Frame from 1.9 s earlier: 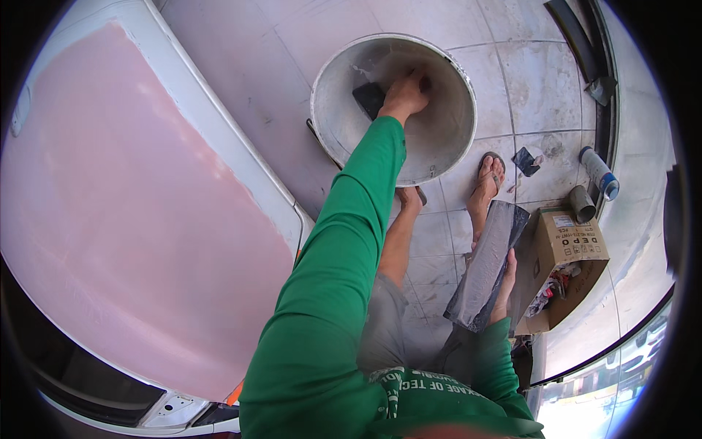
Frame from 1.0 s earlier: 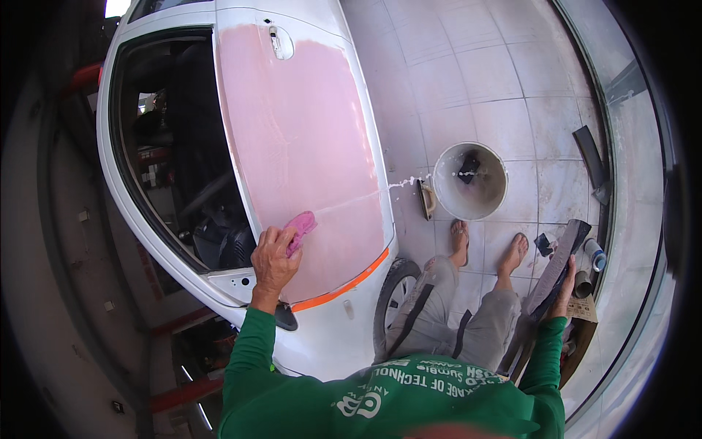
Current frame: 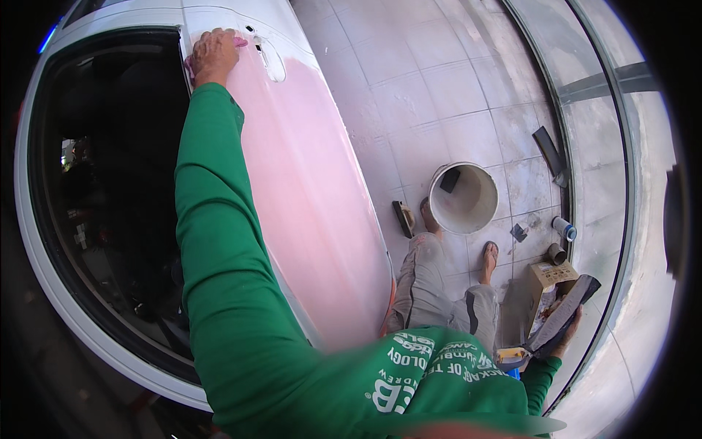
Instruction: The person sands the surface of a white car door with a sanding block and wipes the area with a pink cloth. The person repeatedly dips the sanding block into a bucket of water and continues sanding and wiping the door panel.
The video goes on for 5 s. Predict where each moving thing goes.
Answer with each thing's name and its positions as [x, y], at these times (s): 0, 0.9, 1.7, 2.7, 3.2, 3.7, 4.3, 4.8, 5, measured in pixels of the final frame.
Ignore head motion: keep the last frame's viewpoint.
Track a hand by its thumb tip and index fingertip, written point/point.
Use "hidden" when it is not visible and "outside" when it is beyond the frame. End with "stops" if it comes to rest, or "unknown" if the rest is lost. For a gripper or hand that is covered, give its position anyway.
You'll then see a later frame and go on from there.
pink cloth: [215, 53] [326, 300] [359, 404] [406, 415] [379, 414] [379, 411] [386, 413] [385, 415] [390, 404]
black sanding block with yellow-backed sandpaper: [563, 316] [543, 341] [516, 368] [421, 416] [387, 409] [381, 404] [382, 406] [384, 409] [391, 396]
left hand: [232, 44]/[230, 36] [353, 305]/[355, 303] [361, 401]/[358, 403] [412, 424]/[419, 409] [367, 414]/[385, 406] [363, 408]/[383, 403] [378, 409]/[376, 404] [377, 414]/[378, 404] [386, 402]/[384, 392]
right hand: [579, 307]/[565, 296] [541, 335]/[551, 319] [509, 374]/[526, 356] [429, 416]/[433, 420] outside outside outside [418, 437]/[421, 432] [477, 399]/[482, 394]

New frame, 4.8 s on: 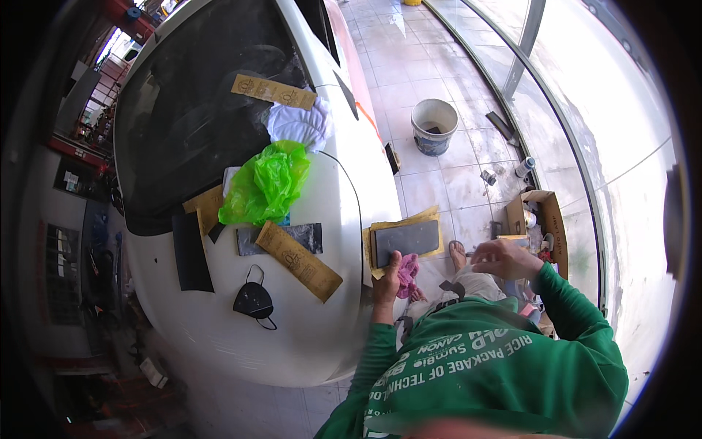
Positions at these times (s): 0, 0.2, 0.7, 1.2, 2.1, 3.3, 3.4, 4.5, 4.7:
pink cloth: [407, 275] [398, 268] [384, 275] [398, 284] [400, 165] [396, 64] [395, 62] [378, 111] [378, 111]
black sanding block with yellow-backed sandpaper: [405, 243] [410, 222] [408, 214] [418, 199] [419, 82] outside outside [418, 38] [433, 59]
left hand: [396, 252]/[393, 247] [406, 230]/[399, 227] [417, 215]/[403, 228] [428, 197]/[415, 210] [416, 79]/[423, 89] outside outside [415, 36]/[417, 43] [436, 61]/[439, 73]
right hand: [477, 271]/[476, 266] [521, 312]/[523, 308] [534, 269]/[532, 274] [541, 205]/[539, 212] [515, 87]/[514, 90] outside outside [370, 31]/[372, 33] [375, 37]/[372, 40]

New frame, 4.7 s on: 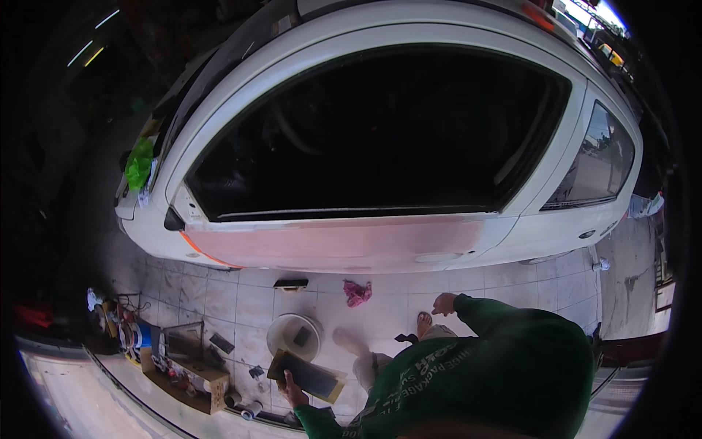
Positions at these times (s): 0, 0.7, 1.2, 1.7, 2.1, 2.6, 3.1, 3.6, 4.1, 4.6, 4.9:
pink cloth: [356, 292] [356, 292] [356, 292] [356, 292] [356, 292] [360, 298] [290, 333] [300, 332] [307, 332] [274, 337] [277, 316]
black sanding block with yellow-backed sandpaper: [307, 376] hidden hidden [316, 389] [299, 346] [312, 358] [290, 359] [308, 398] [336, 403] [288, 348] [306, 332]
left hand: [283, 373]/[278, 370] [296, 321]/[291, 323] [328, 355]/[319, 358] [310, 374]/[302, 379] [298, 335]/[292, 336] [309, 339]/[306, 342] [288, 351]/[278, 350] [306, 397]/[296, 398] [330, 406]/[327, 409] [276, 351]/[274, 345] [288, 337]/[291, 324]
right hand: [429, 317]/[432, 311] [369, 309]/[366, 298] [392, 312]/[385, 302] [409, 334]/[408, 325] [368, 315]/[368, 304] [360, 305]/[359, 302] [299, 331]/[292, 332] [308, 340]/[297, 336] [306, 333]/[305, 333] [276, 347]/[277, 344] [270, 323]/[273, 321]

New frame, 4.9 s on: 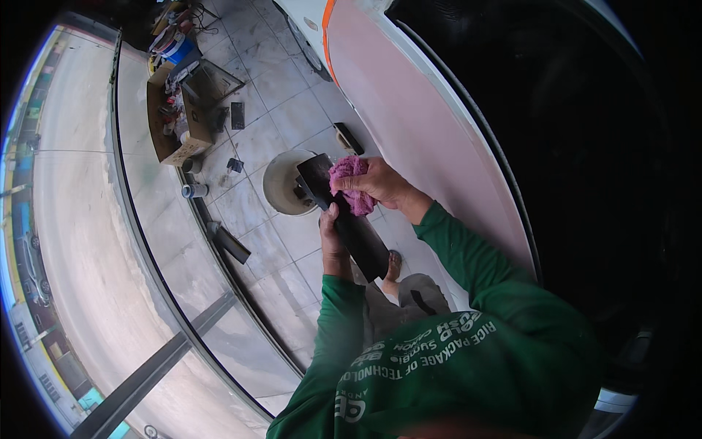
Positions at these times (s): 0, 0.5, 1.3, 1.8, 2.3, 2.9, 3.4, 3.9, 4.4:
pink cloth: [352, 184] [412, 195] [364, 54] [497, 213] [533, 226] [516, 193] [511, 179] [513, 178] [494, 170]
black sanding block with yellow-backed sandpaper: [344, 217] [381, 230] [322, 217] [401, 221] [503, 289] [505, 308] [502, 276] [492, 231] [471, 215]
left hand: [327, 204]/[340, 192] [351, 215]/[385, 202] [308, 201]/[320, 199] [395, 199]/[368, 181] [513, 275]/[490, 254] [514, 289]/[498, 270] [511, 263]/[492, 241] [488, 215]/[466, 196] [477, 198]/[459, 180]
right hand: [336, 181]/[337, 180] [407, 188]/[400, 177] [362, 53]/[367, 47] [500, 212]/[499, 206] [541, 212]/[536, 207] [524, 183]/[517, 177] [524, 168]/[514, 162] [520, 164]/[508, 158] [513, 150]/[503, 143]

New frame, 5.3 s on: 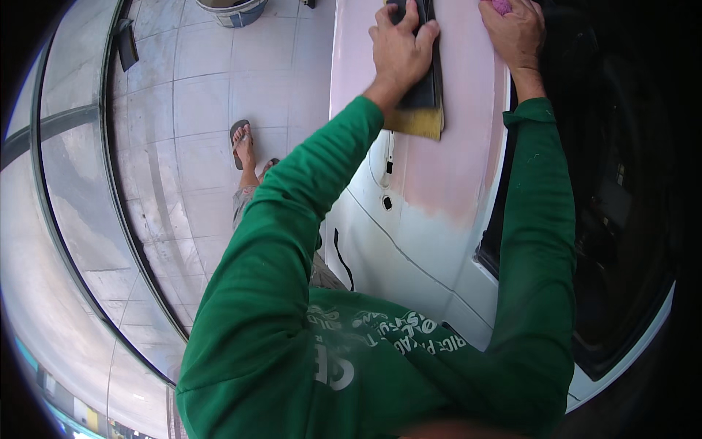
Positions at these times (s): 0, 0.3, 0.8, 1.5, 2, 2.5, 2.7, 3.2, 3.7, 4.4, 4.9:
pink cloth: [500, 7] outside outside outside outside hidden outside outside hidden hidden outside
black sanding block with yellow-backed sandpaper: [415, 60] [411, 161] [418, 101] [411, 46] outside outside outside outside outside outside outside
left hand: [430, 34]/[413, 13] [429, 147]/[418, 111] [436, 90]/[421, 56] [434, 45]/[419, 14] outside outside outside outside outside outside outside
right hand: outside [490, 3]/outside outside outside unknown

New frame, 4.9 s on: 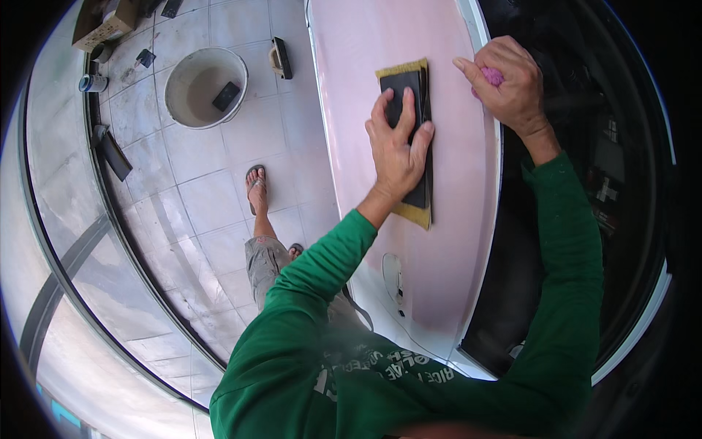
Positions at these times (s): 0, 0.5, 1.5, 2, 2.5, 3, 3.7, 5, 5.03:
pink cloth: [489, 79] [487, 183] hidden hidden hidden [489, 161] [481, 158] [505, 204] [504, 198]
black sanding block with yellow-backed sandpaper: [408, 140] [413, 269] [412, 292] [411, 288] [414, 292] [428, 280] [426, 284] [413, 126] [395, 90]
left hand: [425, 122]/[405, 90] [428, 255]/[419, 229] [425, 283]/[413, 260] [421, 280]/[410, 256] [426, 284]/[420, 264] [438, 273]/[435, 250] [434, 270]/[427, 244] [434, 112]/[423, 74] [422, 60]/[405, 26]
right hand: [463, 65]/[480, 72] [469, 166]/[488, 178] [476, 146]/[481, 146] [493, 140]/[490, 153] [496, 136]/[498, 151] [489, 154]/[488, 148] [481, 151]/[477, 152] [495, 180]/[497, 182] [494, 177]/[496, 179]

